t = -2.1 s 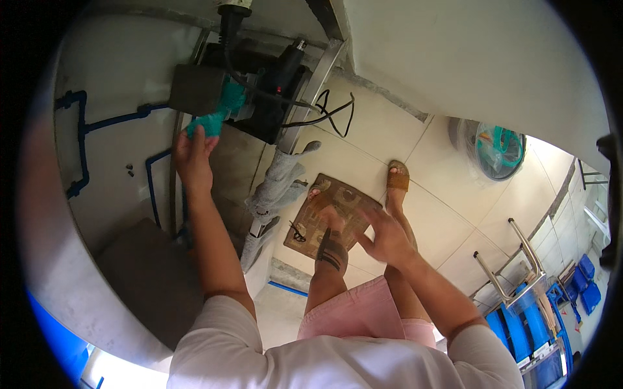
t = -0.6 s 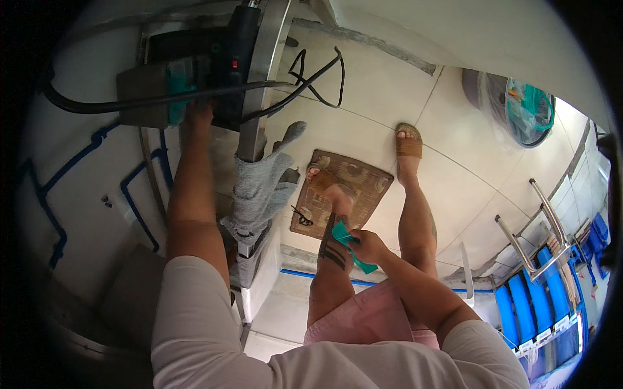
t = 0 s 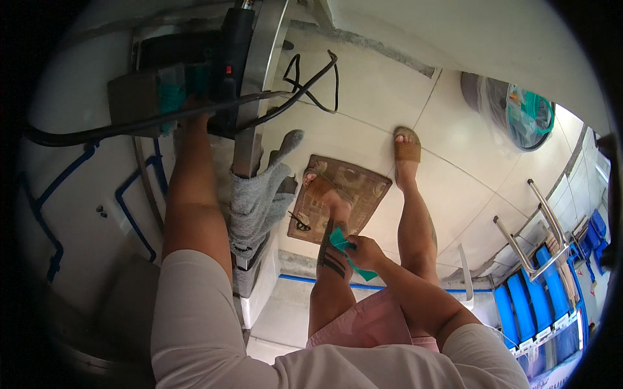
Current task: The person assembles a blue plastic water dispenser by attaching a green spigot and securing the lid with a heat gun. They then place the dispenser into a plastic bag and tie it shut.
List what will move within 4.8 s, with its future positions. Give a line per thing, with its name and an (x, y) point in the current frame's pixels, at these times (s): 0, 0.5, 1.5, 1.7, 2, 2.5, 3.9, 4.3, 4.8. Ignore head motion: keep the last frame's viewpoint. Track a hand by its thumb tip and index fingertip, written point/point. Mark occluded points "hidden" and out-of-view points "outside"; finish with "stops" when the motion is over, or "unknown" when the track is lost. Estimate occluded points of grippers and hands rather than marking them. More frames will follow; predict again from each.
large green shrink seal band: (349, 253) (357, 242) (468, 308) (521, 336) (562, 357) hidden hidden hidden hidden
right hand: (347, 249)/(348, 243) (353, 239)/(354, 233) (463, 300)/(454, 291) (517, 337)/(509, 323) (563, 359)/(562, 345) unknown

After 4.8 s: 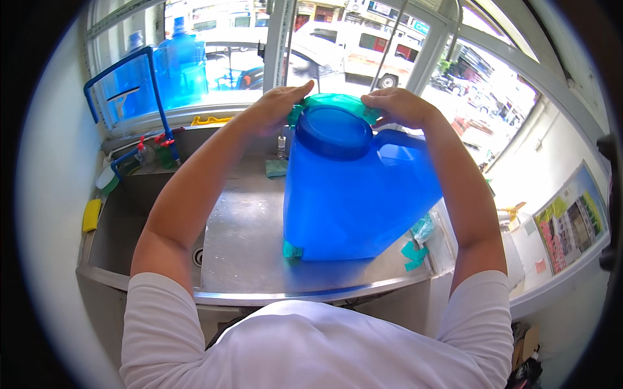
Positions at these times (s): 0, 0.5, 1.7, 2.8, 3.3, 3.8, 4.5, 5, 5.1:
large green shrink seal band: (334, 103) (334, 121) (330, 145) (335, 135) stops
black heat gun: hidden hidden hidden hidden hidden hidden (329, 344) (325, 374) (322, 376)
left hand: (313, 79)/(315, 97) (323, 119)/(315, 113) (332, 159)/(292, 80) (295, 239)/(267, 181) (300, 320)/(321, 296) (290, 325)/(316, 298) (299, 335)/(296, 337) (286, 328)/(285, 323) (289, 328)/(287, 324)
right hand: (362, 96)/(359, 104) (362, 127)/(356, 110) (356, 166)/(357, 97) (391, 196)/(412, 131) (334, 317)/(333, 316) (316, 290)/(322, 286) (330, 359)/(337, 350) (322, 379)/(325, 377) (320, 382)/(323, 380)

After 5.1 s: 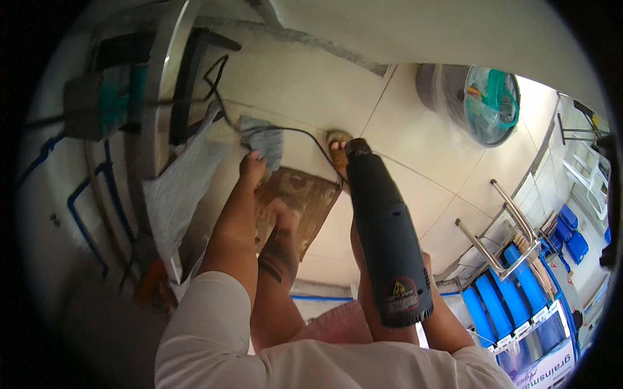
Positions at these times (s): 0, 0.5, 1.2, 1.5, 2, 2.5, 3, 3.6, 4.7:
black heat gun: (386, 233) (443, 240) (528, 310) hidden hidden hidden hidden hidden hidden
small grey cloth: (262, 142) (264, 270) hidden hidden hidden hidden hidden hidden hidden
left hand: (268, 160)/(263, 154) (226, 294)/(225, 272) (243, 297)/(204, 261) unknown
right hand: (391, 260)/(392, 238) (412, 300)/(419, 279) (478, 355)/(486, 348) unknown

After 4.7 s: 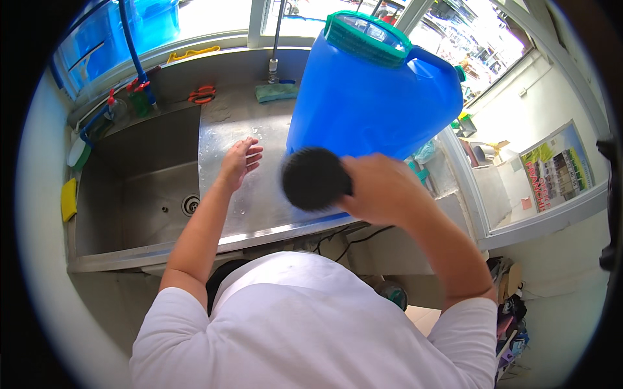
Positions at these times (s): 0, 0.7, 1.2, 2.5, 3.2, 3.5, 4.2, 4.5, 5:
black heat gun: (316, 180) (481, 188) (510, 63) outside (499, 11) (520, 32) outside (482, 10) (514, 55)
left hand: (248, 139)/(256, 143) (362, 67)/outside unknown
right hand: (341, 200)/(348, 179) (482, 226)/(472, 197) (527, 82)/(507, 95) outside (527, 27)/(526, 44) (547, 58)/(540, 71) outside (506, 16)/(504, 42) (535, 74)/(522, 88)

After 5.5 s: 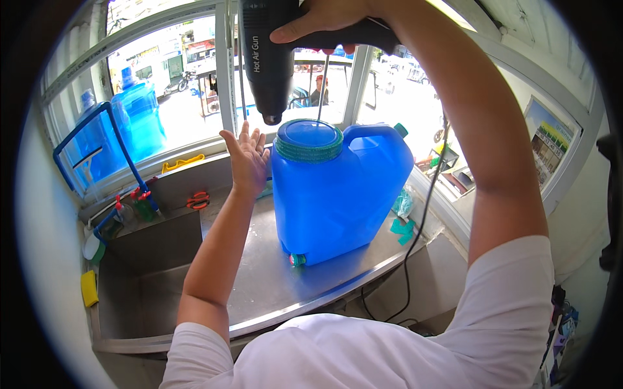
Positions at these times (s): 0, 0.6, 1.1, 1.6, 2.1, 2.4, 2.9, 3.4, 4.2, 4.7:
black heat gun: (269, 51) (351, 53) (415, 81) (252, 54) (280, 42) (340, 54) (463, 101) (482, 115) (445, 90) (431, 87)
left hand: (219, 132)/(246, 123) (250, 111)/(266, 103) (238, 89)/(274, 93) (219, 128)/(249, 115) (229, 136)/(253, 123) (190, 105)/(211, 85) (346, 100)/(343, 82) (389, 140)/(371, 129) (389, 136)/(346, 91) (353, 170)/(324, 140)
right hand: (277, 45)/(318, 42) (365, 44)/(384, 65) (442, 83)/(449, 100) (260, 51)/(321, 35) (278, 35)/(315, 31) (373, 41)/(396, 59) (479, 111)/(464, 125) (496, 125)/(483, 135) (462, 90)/(459, 100) (444, 84)/(446, 98)

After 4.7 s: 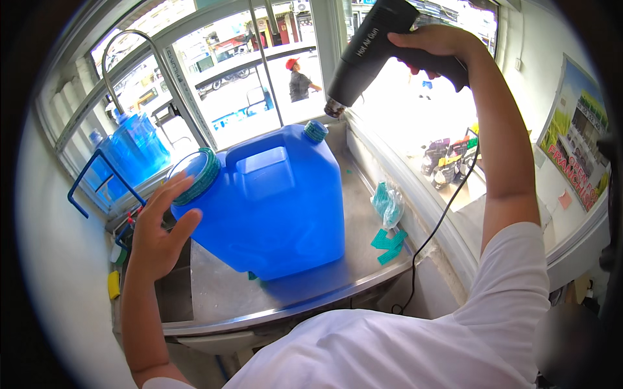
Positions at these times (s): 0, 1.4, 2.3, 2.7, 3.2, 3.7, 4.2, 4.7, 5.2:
black heat gun: (370, 51) (348, 358) hidden hidden hidden hidden hidden hidden hidden
metal stool: hidden hidden outside outside outside outside outside (434, 388) (418, 386)
left hand: (198, 214)/(188, 180) (268, 326)/(268, 309) (252, 338)/(246, 303) (256, 328)/(252, 297) (248, 294)/(243, 272) (269, 384)/(273, 369) outside/(281, 385) outside outside/(296, 384)
right hand: (384, 39)/(407, 61) (335, 379)/(339, 374) (321, 294)/(323, 284) (338, 368)/(345, 361) outside outside outside outside outside

